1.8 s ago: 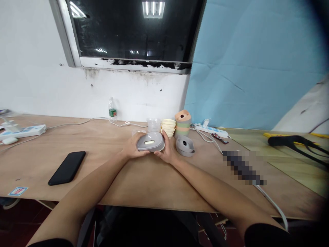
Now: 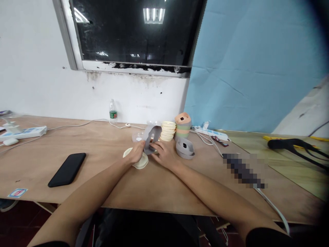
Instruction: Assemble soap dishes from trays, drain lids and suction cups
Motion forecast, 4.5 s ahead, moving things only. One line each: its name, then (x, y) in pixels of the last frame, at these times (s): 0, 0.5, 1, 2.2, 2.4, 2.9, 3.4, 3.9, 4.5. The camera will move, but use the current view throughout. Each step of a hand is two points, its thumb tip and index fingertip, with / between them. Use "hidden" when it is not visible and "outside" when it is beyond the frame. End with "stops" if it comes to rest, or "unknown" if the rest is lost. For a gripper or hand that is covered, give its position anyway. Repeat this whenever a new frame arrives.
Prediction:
grey slotted drain lid: (152, 138) (153, 134) (151, 142) (185, 140) (184, 146) stops
cream soap tray: (137, 159) (137, 159) (137, 159) (137, 159) (137, 159) (144, 163) (145, 151) (151, 138) (153, 141)
right hand: (153, 153)/(149, 144) (156, 147)/(152, 144) (154, 150)/(153, 146) (186, 139)/(189, 141) (185, 139)/(188, 142) (148, 172)/(144, 160) (151, 160)/(152, 159) (154, 148)/(155, 148) (149, 145)/(152, 146)

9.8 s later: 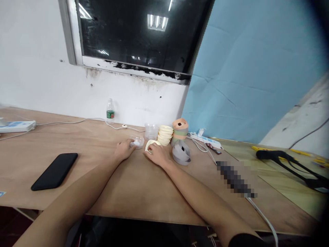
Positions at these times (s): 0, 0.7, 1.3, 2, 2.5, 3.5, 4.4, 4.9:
grey slotted drain lid: (181, 151) (181, 151) (181, 151) (181, 151) (179, 150) (151, 159) (147, 164) (148, 164)
cream soap tray: (152, 145) (152, 146) (150, 145) (143, 165) (143, 166) (147, 172) stops
left hand: (136, 146)/(134, 142) (135, 145)/(133, 140) (132, 145)/(130, 138) (146, 158)/(146, 153) (148, 163)/(150, 155) (143, 153)/(144, 149) (141, 156)/(140, 160) (135, 144)/(135, 140)
right hand: (145, 152)/(149, 151) (145, 153)/(149, 151) (145, 153)/(148, 153) (160, 153)/(161, 151) (177, 142)/(176, 138) (157, 150)/(155, 149) (152, 156)/(151, 157) (153, 155)/(152, 158)

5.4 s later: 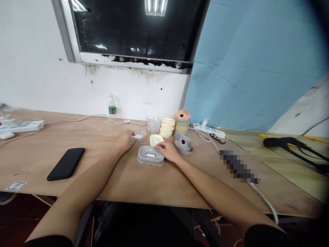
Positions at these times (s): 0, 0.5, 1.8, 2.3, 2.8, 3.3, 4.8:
grey slotted drain lid: (151, 155) (151, 155) (151, 155) (151, 155) (146, 154) (128, 150) (112, 133)
cream soap tray: (150, 163) (150, 163) (150, 163) (150, 163) (146, 160) (127, 157) (111, 139)
clear cover with suction cup: (138, 135) (146, 133) (151, 151) (151, 151) (146, 149) (127, 145) (112, 129)
left hand: (135, 139)/(134, 136) (142, 136)/(140, 131) (148, 147)/(144, 147) (148, 147)/(145, 146) (146, 149)/(149, 144) (128, 145)/(129, 141) (144, 148)/(143, 138)
right hand: (156, 146)/(156, 148) (161, 140)/(162, 134) (158, 150)/(169, 159) (157, 153)/(167, 161) (155, 145)/(161, 157) (154, 153)/(158, 156) (153, 154)/(154, 149)

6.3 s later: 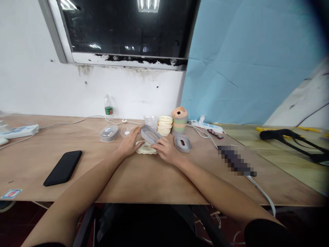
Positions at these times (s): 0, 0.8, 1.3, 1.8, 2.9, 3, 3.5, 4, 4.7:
grey slotted drain lid: (151, 135) (147, 145) stops
clear cover with suction cup: (127, 132) (127, 132) (127, 132) (128, 135) (149, 139) (149, 140) (150, 140) (148, 140) (147, 142)
left hand: (143, 142)/(142, 127) (141, 139)/(138, 145) (139, 139)/(135, 145) (131, 141)/(130, 137) (140, 133)/(142, 133) (140, 134)/(142, 136) (146, 145)/(143, 136) (145, 148)/(142, 136) (146, 151)/(144, 136)
right hand: (156, 148)/(150, 148) (156, 140)/(152, 137) (155, 141)/(152, 140) (150, 149)/(149, 141) (152, 146)/(155, 133) (151, 147)/(154, 134) (153, 147)/(158, 137) (154, 148)/(155, 137) (153, 149)/(154, 138)

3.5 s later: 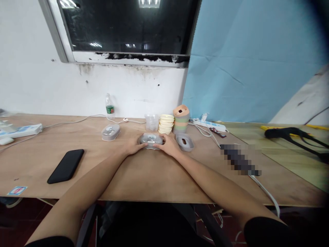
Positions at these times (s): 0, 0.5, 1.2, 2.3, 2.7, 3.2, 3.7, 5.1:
cream soap tray: (151, 148) (149, 148) (148, 149) hidden hidden hidden (110, 132) (110, 132)
grey slotted drain lid: (151, 142) (149, 141) (148, 143) (141, 133) (111, 126) stops
clear cover with suction cup: (151, 139) (150, 138) (148, 141) (142, 130) (111, 122) stops
left hand: (147, 144)/(144, 134) (146, 147)/(143, 134) (147, 149)/(145, 135) (138, 141)/(138, 125) (115, 131)/(102, 121) (115, 128)/(96, 120) (139, 141)/(138, 137) (141, 147)/(141, 141)
right hand: (154, 145)/(159, 135) (155, 147)/(157, 136) (154, 148)/(155, 136) (155, 147)/(157, 130) (154, 148)/(153, 138) (154, 147)/(153, 138) (154, 145)/(153, 138) (175, 117)/(174, 113)

